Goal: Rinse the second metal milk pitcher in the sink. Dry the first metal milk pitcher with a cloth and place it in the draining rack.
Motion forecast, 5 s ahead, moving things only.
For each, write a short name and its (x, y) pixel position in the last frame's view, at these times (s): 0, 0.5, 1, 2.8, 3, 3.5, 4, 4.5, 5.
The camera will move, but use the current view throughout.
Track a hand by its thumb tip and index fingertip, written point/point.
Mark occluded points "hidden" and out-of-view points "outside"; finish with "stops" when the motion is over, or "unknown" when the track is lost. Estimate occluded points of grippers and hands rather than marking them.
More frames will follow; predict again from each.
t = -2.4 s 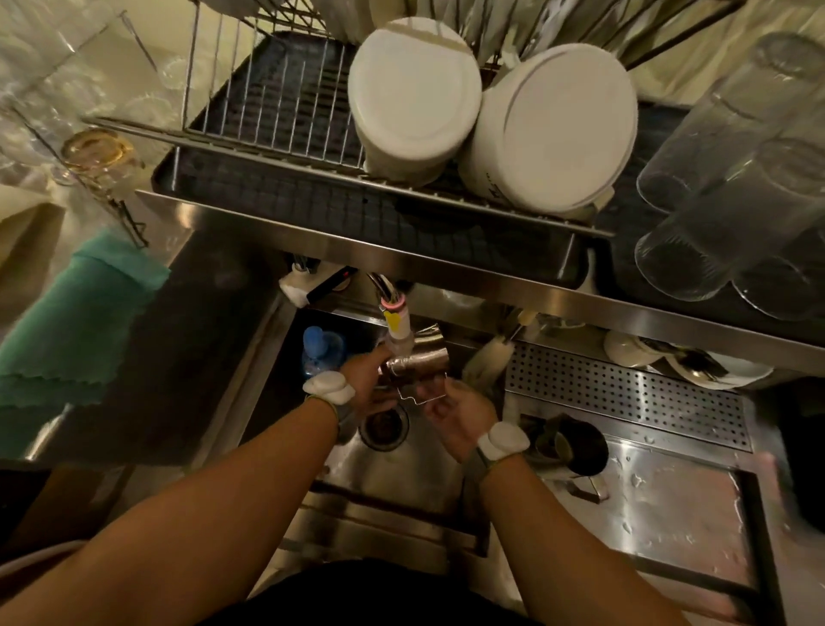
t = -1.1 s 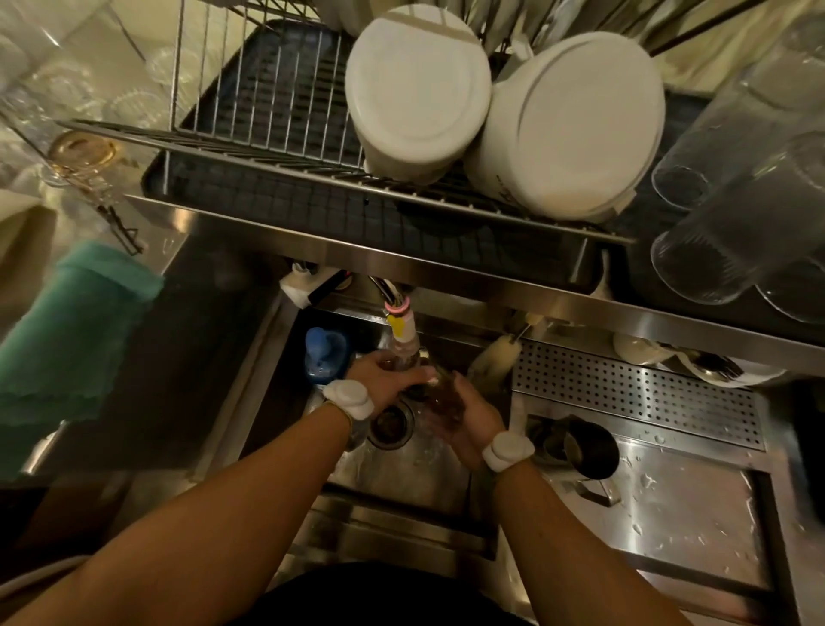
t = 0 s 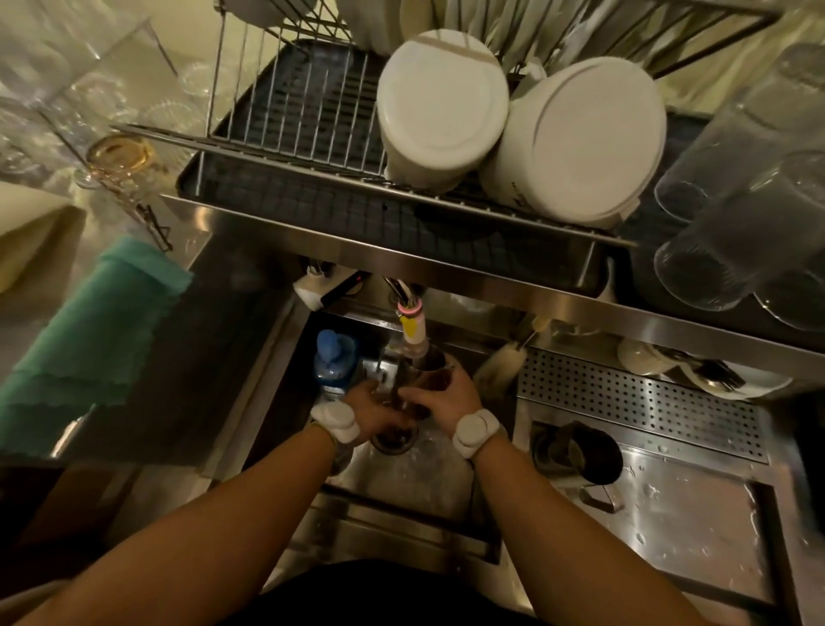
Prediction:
steel milk pitcher: (423, 377) (422, 367) (428, 368) (436, 434) (428, 442) (383, 418) (339, 420) (347, 441) (359, 429)
teal cloth: (98, 330) (98, 330) (98, 330) (98, 330) (98, 330) (98, 330) (98, 330) (132, 273) (287, 297)
left hand: (411, 425)/(421, 393) (351, 318)/(304, 286) (364, 307)/(324, 266) (393, 394)/(388, 411) (400, 403)/(395, 416) (376, 427)/(360, 416) (353, 438)/(309, 375) (124, 291)/(58, 273) (234, 329)/(241, 287)
right hand: (399, 393)/(422, 359) (396, 398)/(422, 353) (402, 398)/(426, 352) (442, 404)/(416, 432) (431, 410)/(411, 429) (405, 411)/(364, 426) (384, 400)/(361, 415) (380, 422)/(374, 439) (396, 418)/(380, 424)

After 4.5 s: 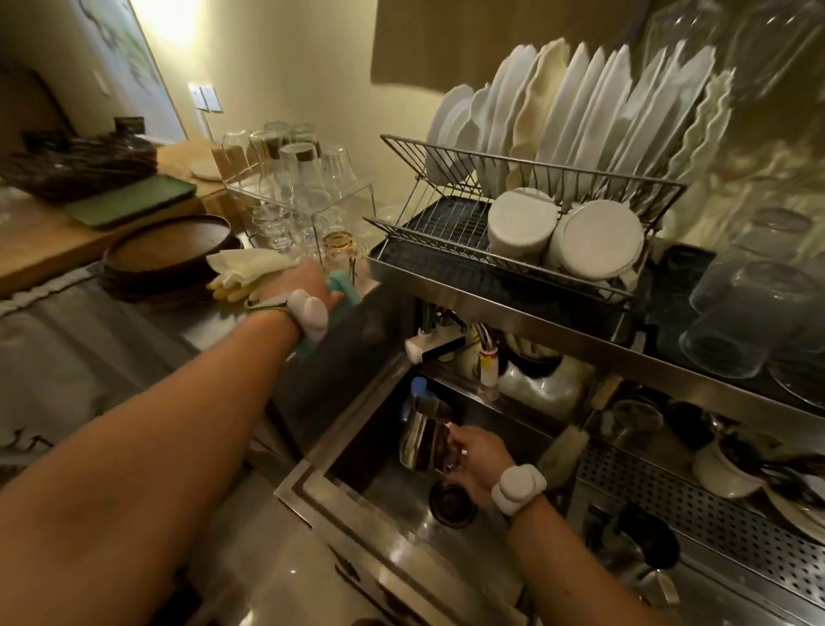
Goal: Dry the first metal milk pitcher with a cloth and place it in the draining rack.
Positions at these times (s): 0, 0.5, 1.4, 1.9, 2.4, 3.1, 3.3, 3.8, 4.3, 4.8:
steel milk pitcher: (424, 435) (434, 431) (498, 441) (486, 446) (493, 454) (479, 455) (485, 455) (503, 455) (523, 455) (526, 457)
teal cloth: (338, 289) (421, 305) (486, 430) (437, 417) (477, 447) (461, 447) (465, 419) (481, 418) (508, 434) (498, 454)
left hand: (335, 293)/(309, 280) (391, 309)/(400, 291) (473, 447)/(486, 434) (419, 386)/(417, 391) (475, 424)/(468, 418) (452, 415)/(442, 419) (512, 429)/(493, 406) (523, 421)/(495, 396) (539, 398)/(536, 414) (524, 394)/(542, 411)
right hand: (451, 430)/(443, 439) (464, 428)/(450, 434) (514, 450)/(498, 452) (511, 453)/(500, 460) (506, 455)/(487, 459) (506, 457)/(487, 461) (513, 453)/(496, 456) (514, 449)/(499, 454) (567, 430)/(537, 436) (570, 428)/(546, 441)

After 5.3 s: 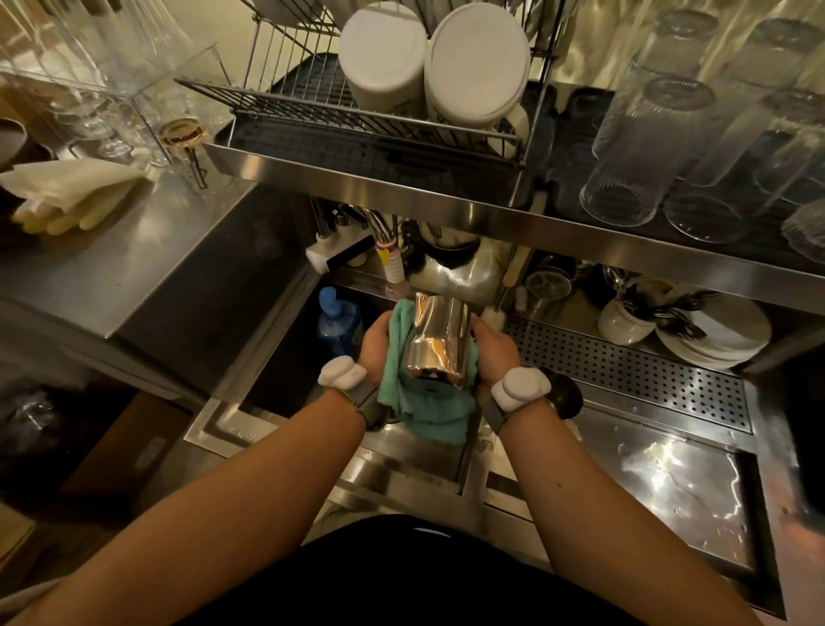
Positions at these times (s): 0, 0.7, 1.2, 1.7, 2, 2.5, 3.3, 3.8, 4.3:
steel milk pitcher: (437, 339) (416, 311) (412, 311) (403, 326) (356, 335) (281, 316) (287, 267) (208, 55) (264, 12)
teal cloth: (423, 394) (403, 357) (400, 351) (393, 329) (345, 322) (269, 300) (273, 332) (179, 120) (204, 108)
left hand: (400, 316)/(412, 315) (376, 292)/(393, 324) (353, 299)/(372, 310) (381, 315)/(377, 300) (347, 307)/(345, 288) (316, 259)/(326, 282) (247, 265)/(250, 271) (172, 64)/(163, 32) (208, 26)/outside
right hand: (467, 312)/(457, 333) (452, 326)/(423, 333) (435, 330)/(404, 354) (406, 349)/(387, 368) (366, 337)/(353, 368) (318, 304)/(313, 341) (301, 275)/(284, 313) (264, 27)/(257, 82) (285, 4)/(303, 60)

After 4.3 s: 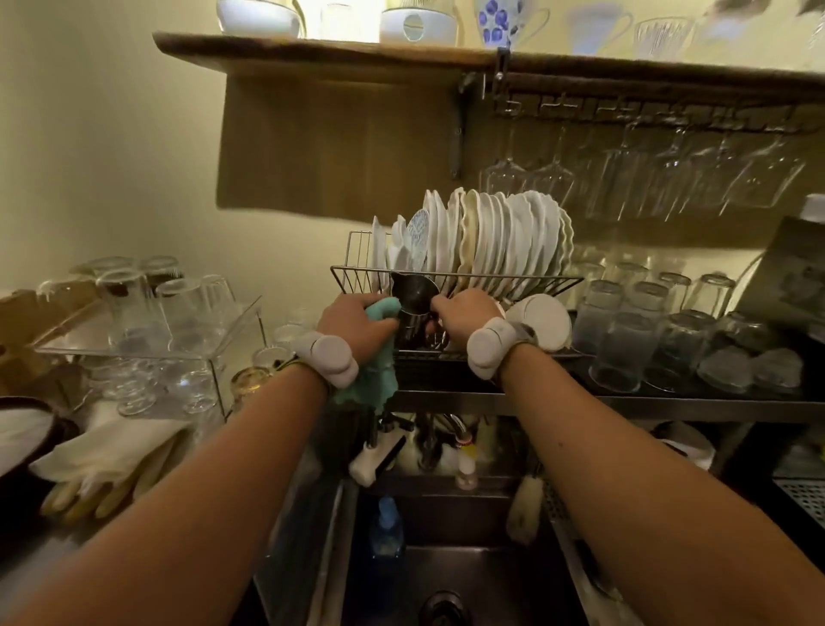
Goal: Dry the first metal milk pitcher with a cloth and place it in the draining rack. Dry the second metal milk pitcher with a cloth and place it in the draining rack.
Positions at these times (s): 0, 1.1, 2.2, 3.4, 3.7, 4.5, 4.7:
steel milk pitcher: (412, 305) (405, 325) stops
steel milk pitcher: hidden hidden (610, 555) (535, 483) (503, 557) (481, 558) hidden
teal cloth: (374, 365) (413, 419) (467, 598) (463, 544) (488, 555) (472, 520) (495, 516)
left hand: (393, 318)/(398, 295) (424, 363)/(415, 363) (449, 551)/(461, 567) (446, 513)/(456, 516) (487, 532)/(488, 535) (464, 519)/(450, 500) (500, 518)/(475, 489)
right hand: (432, 301)/(434, 326) (457, 352)/(457, 370) (638, 547)/(631, 561) (542, 510)/(555, 511) (529, 529)/(520, 546) (513, 546)/(504, 558) (517, 527)/(498, 531)

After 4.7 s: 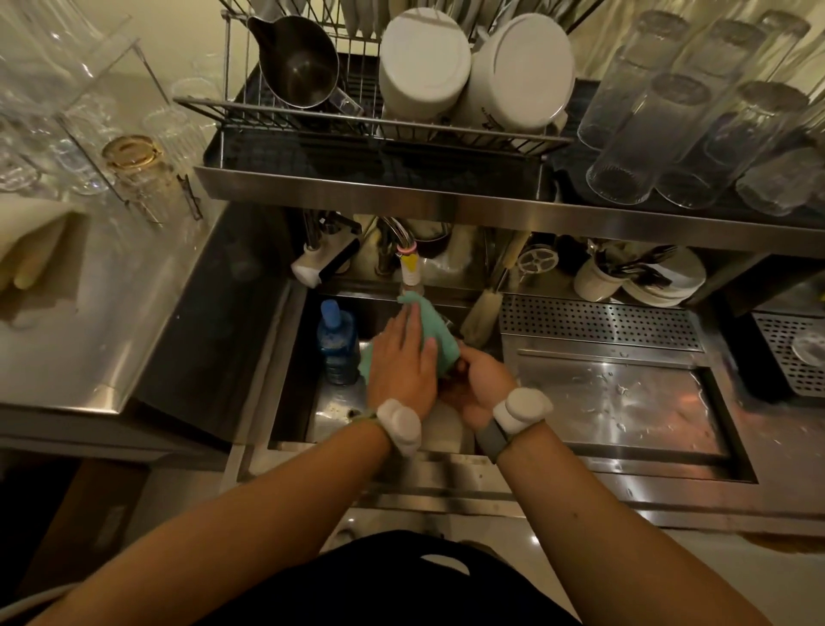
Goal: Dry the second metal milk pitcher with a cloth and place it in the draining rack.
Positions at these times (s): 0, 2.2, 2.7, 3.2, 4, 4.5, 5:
steel milk pitcher: hidden (428, 325) (450, 322) (429, 318) (406, 351) (390, 374) (371, 361)
teal cloth: (425, 333) hidden hidden (384, 319) (363, 329) (360, 362) (347, 413)
right hand: (450, 343)/(431, 345) (477, 339)/(466, 347) (420, 385)/(431, 377) (441, 359)/(450, 360) (434, 350)/(427, 362) (426, 350)/(422, 359) (407, 336)/(401, 354)

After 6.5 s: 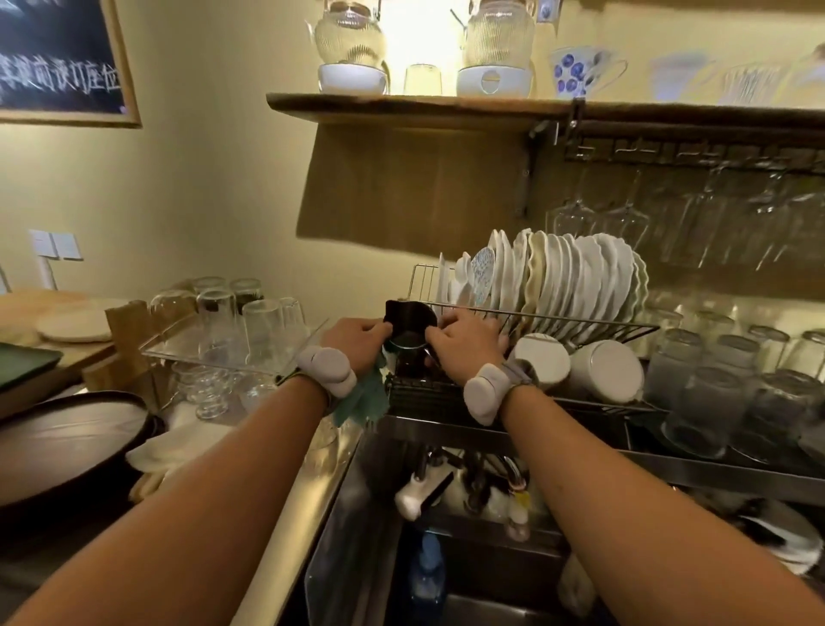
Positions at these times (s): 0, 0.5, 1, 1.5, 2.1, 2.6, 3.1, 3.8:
steel milk pitcher: hidden (462, 328) (458, 335) (463, 356) stops
teal cloth: (363, 394) (368, 406) (369, 401) (357, 403) (360, 447) (359, 425) (334, 440) (351, 450)
left hand: (388, 321)/(387, 345) (394, 342)/(403, 352) (388, 333)/(391, 339) (376, 363)/(362, 354) (358, 377)/(365, 412) (332, 380)/(351, 371) (317, 383)/(338, 375) (290, 388)/(299, 374)
right hand: (429, 329)/(434, 335) (421, 345)/(436, 364) (442, 342)/(450, 337) (389, 374)/(394, 384) (369, 387)/(358, 395) (364, 396)/(364, 386) (361, 381)/(359, 398) (357, 406)/(360, 404)

